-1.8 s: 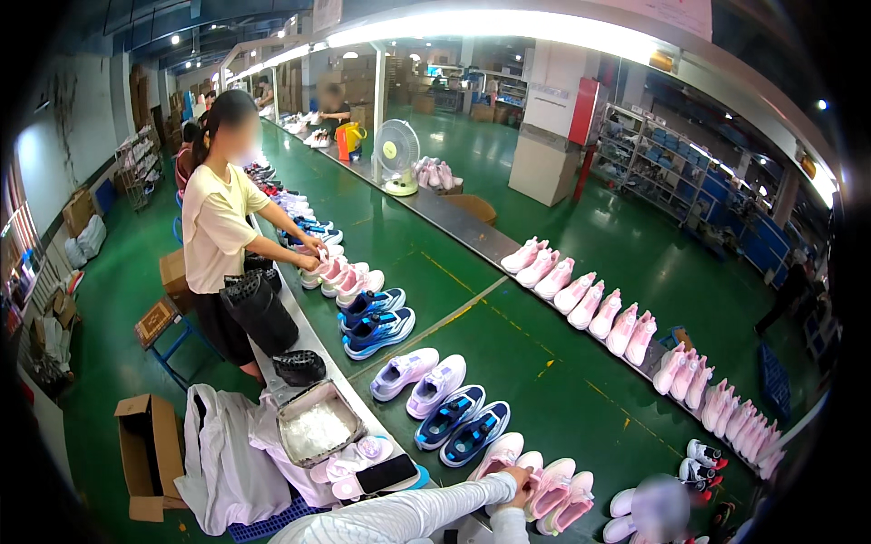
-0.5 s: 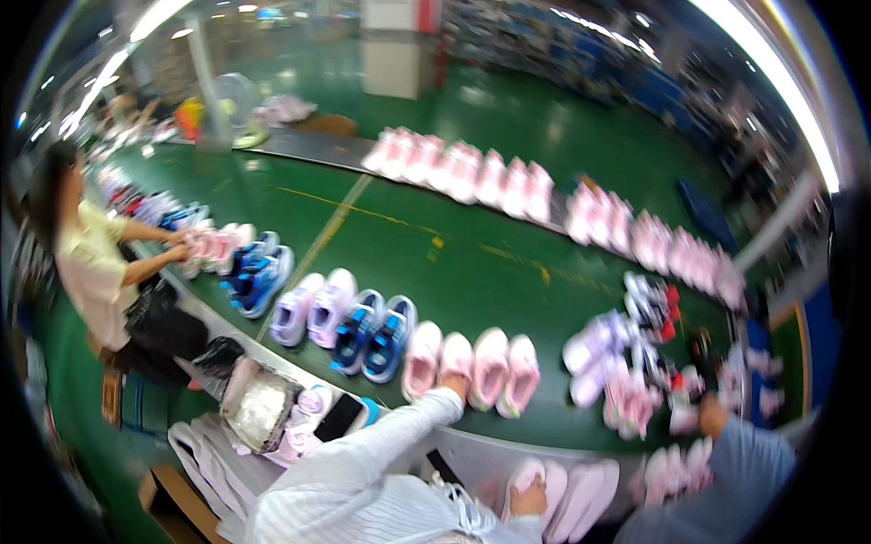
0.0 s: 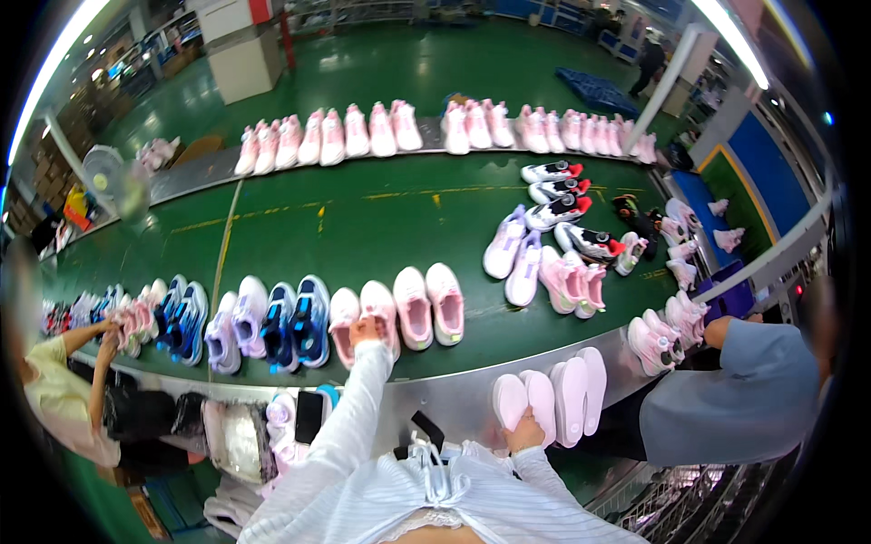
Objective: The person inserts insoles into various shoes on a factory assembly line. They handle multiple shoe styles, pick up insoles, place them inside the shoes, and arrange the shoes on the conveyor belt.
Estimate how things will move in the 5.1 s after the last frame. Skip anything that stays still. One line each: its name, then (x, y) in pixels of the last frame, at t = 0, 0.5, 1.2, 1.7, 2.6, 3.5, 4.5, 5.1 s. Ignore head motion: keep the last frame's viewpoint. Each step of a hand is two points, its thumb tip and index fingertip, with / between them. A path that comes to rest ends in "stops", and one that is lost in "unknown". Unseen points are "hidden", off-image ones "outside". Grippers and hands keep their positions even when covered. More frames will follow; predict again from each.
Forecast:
pink sneaker: (412, 307) (422, 316) (417, 306) (409, 309) (416, 325) (409, 327) (422, 303) (422, 303)
pale pink insole: (539, 405) (539, 405) (539, 405) (539, 405) (551, 396) (511, 365) hidden hidden
left hand: (377, 316)/(375, 316) (436, 360)/(430, 345) (416, 325)/(408, 317) (418, 332)/(417, 319) (422, 359)/(417, 351) (407, 358)/(404, 355) (441, 310)/(437, 291) (427, 314)/(423, 291)
right hand: (505, 431)/(535, 407) (515, 435)/(534, 412) (425, 346)/(430, 348) (417, 335)/(417, 327) (544, 417)/(569, 399) (507, 378)/(521, 365) (435, 318)/(436, 311) (431, 328)/(430, 319)

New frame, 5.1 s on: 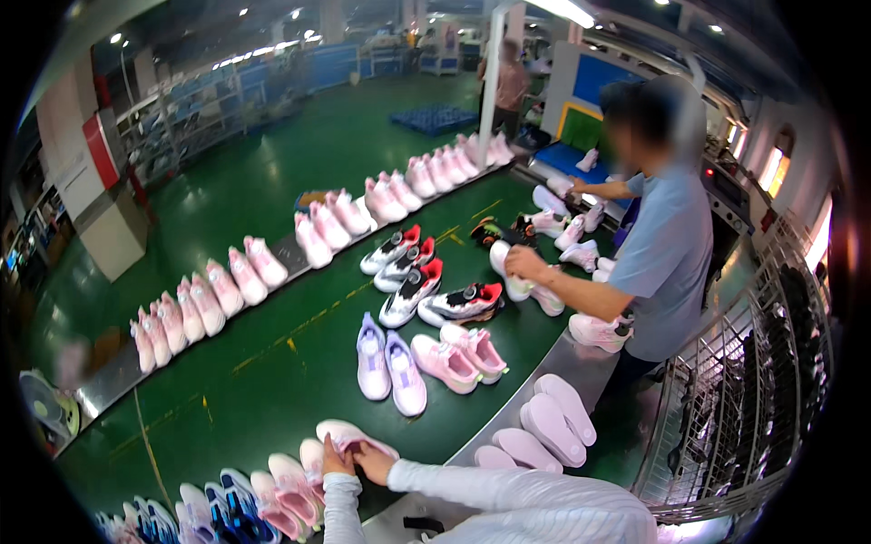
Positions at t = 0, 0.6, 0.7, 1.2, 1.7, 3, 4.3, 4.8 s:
pink sneaker: (354, 441) (352, 452) (363, 460) (364, 460) (351, 467) (338, 468) stops
lavender sneaker: (373, 359) (367, 364) (367, 364) (362, 377) (361, 427) (350, 426) stops
lavender sneaker: (406, 374) (400, 386) (401, 378) (395, 386) (403, 414) (388, 425) (389, 411) (388, 410)
left hand: (341, 454)/(324, 438) (379, 474)/(376, 470) (380, 473)/(375, 469) (370, 483)/(368, 482) (362, 491)/(361, 488) (357, 423)/(351, 410) (402, 427)/(390, 395) (395, 425)/(366, 404)
right hand: (353, 462)/(349, 454) (381, 368)/(372, 345) (389, 365)/(375, 336) (374, 377)/(370, 356) (387, 427)/(387, 426) (378, 405)/(371, 403) (409, 438)/(414, 414) (410, 437)/(415, 415)

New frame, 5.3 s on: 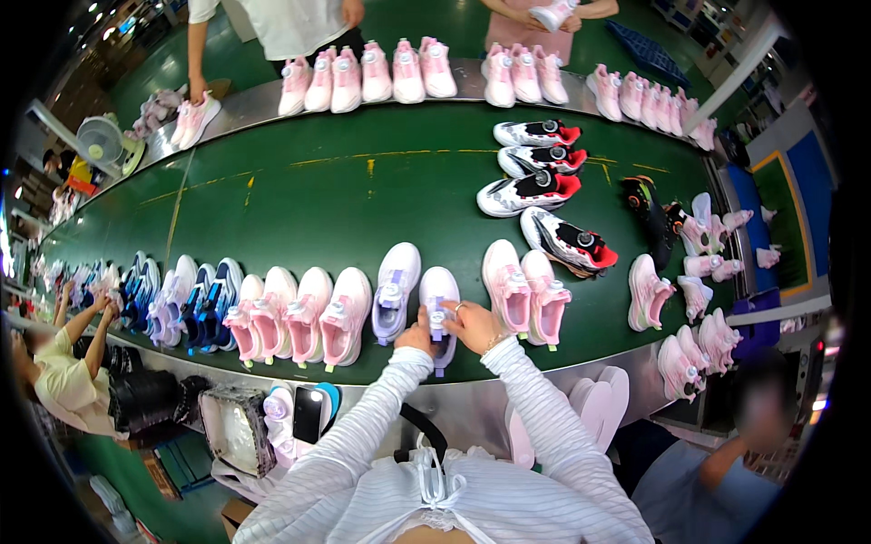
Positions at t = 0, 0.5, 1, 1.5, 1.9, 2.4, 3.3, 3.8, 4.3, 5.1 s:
lavender sneaker: (438, 313) (436, 307) (437, 310) (438, 308) (436, 307) (439, 308) (432, 309) (424, 301) stops
pink sneaker: (506, 287) (506, 287) (506, 287) (506, 287) (506, 287) (506, 287) (506, 288) (559, 297) stops
pink sneaker: (544, 296) (544, 296) (544, 296) (544, 296) (544, 296) (544, 296) (543, 292) (592, 308) stops
black, white and red sneaker: (568, 242) (568, 242) (568, 242) (568, 242) (568, 242) (568, 242) (568, 242) (560, 241) (516, 231) (459, 282)
black, white and red sneaker: (528, 192) (528, 192) (528, 192) (528, 192) (528, 192) (528, 192) (528, 192) (528, 192) (511, 193) (512, 290)
left hand: (437, 344)/(419, 303) (451, 331)/(423, 309) (451, 333)/(423, 308) (446, 331)/(425, 311) (446, 332)/(424, 311) (445, 332)/(425, 312) (412, 333)/(404, 309) (479, 309)/(481, 290) (446, 317)/(437, 308) (448, 304)/(441, 290)
right hand: (448, 323)/(448, 306) (432, 319)/(444, 306) (436, 327)/(437, 313) (434, 320)/(440, 308) (434, 315)/(437, 305) (438, 328)/(444, 317) (509, 333)/(519, 326) (596, 256)/(597, 242) (547, 207)/(544, 199) (517, 304)/(519, 281)

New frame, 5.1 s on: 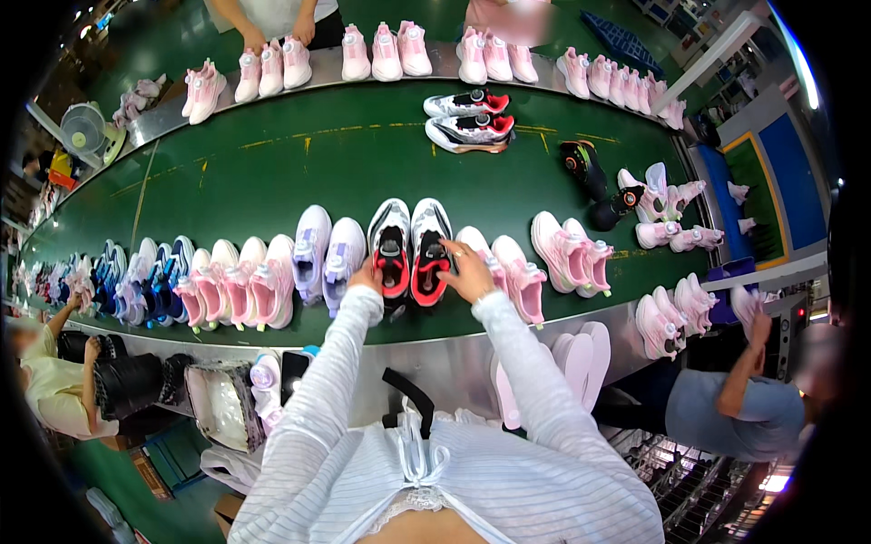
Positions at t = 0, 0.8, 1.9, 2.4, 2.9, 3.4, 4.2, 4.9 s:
left hand: (380, 272)/(374, 259) (381, 266)/(379, 241) (419, 285)/(407, 274) (435, 287)/(412, 272) (432, 290)/(415, 277) (436, 295)/(433, 299) (444, 296)/(425, 269) (441, 299)/(422, 269)
right hand: (443, 268)/(445, 246) (433, 259)/(432, 242) (430, 270)/(438, 259) (429, 273)/(436, 263) (423, 271)/(438, 264) (427, 275)/(439, 264) (435, 282)/(442, 272) (438, 284)/(443, 273)

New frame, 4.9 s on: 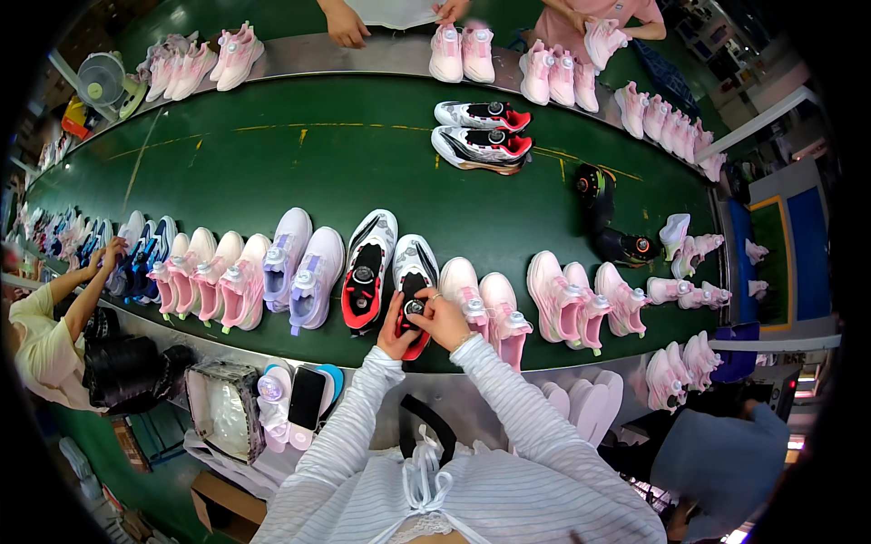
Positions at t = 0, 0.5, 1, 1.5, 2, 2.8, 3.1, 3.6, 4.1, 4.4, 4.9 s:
pink sneaker: (463, 295) (463, 295) (463, 295) (463, 295) (463, 295) (463, 295) (463, 295) (463, 295) (463, 295) (463, 295) (447, 307)
black, white and red sneaker: (367, 269) (367, 269) (363, 266) (368, 263) (367, 261) (369, 264) (370, 263) (369, 258) (375, 250) (373, 262) (340, 258)
black, white and red sneaker: (414, 291) (413, 292) (408, 293) (410, 294) (410, 294) (410, 294) (410, 294) (405, 284) (406, 263) (397, 297) (397, 297)
left hand: (416, 331)/(401, 295) (411, 333)/(401, 296) (352, 290)/(339, 289) (352, 290)/(345, 280) (359, 286)/(341, 267) (369, 290)/(351, 268) (366, 288)/(349, 266) (371, 261)/(375, 255) (385, 195)/(383, 207) (388, 239)/(383, 231) (505, 154)/(497, 132)
right hand: (413, 316)/(422, 305) (411, 316)/(421, 306) (405, 306)/(419, 296) (356, 278)/(360, 267) (351, 276)/(360, 261) (361, 281)/(369, 268) (357, 278)/(365, 268) (407, 305)/(403, 289) (421, 223)/(418, 219) (444, 293)/(450, 275) (462, 355)/(471, 338)

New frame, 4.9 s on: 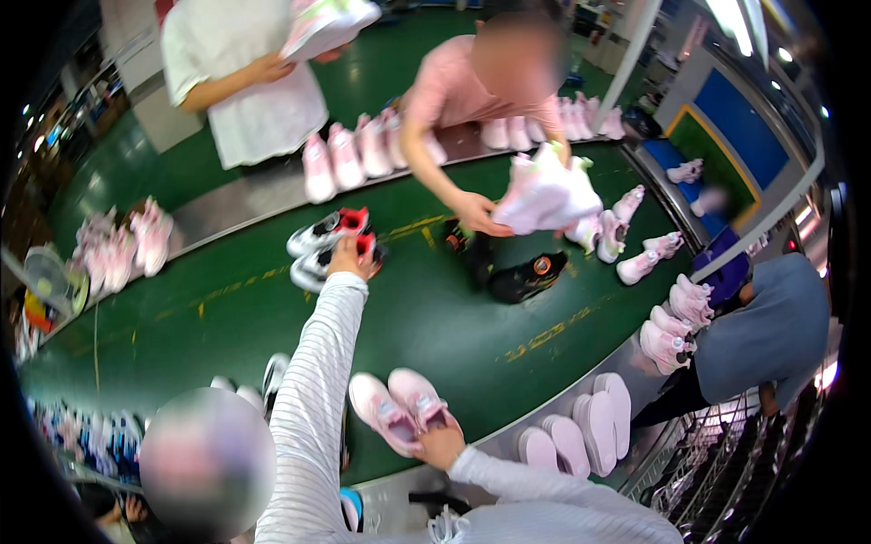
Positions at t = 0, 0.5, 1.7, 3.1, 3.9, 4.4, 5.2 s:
pink sneaker: (384, 413) (479, 373) (472, 373) (472, 373) (472, 373) (472, 373) (463, 370)
pink sneaker: (422, 404) (522, 359) (485, 410) (485, 410) (485, 410) (485, 410) (513, 366)
black, white and red sneaker: (333, 265) (349, 274) (370, 393) (363, 411) stops
black, white and red sneaker: (327, 233) (355, 243) (403, 373) (393, 380) (393, 380) (393, 380) (395, 388)
left hand: (370, 253)/(355, 234) (388, 260)/(380, 260) (352, 358)/(357, 354) (384, 434)/(350, 412) (381, 432)/(353, 413) (375, 438)/(348, 413) (400, 401)/(384, 396)
right hand: (415, 451)/(418, 433) (507, 421)/(513, 400) (391, 348)/(385, 347) (361, 427)/(365, 412) (370, 429)/(367, 414) (370, 432)/(362, 418) (493, 418)/(493, 397)

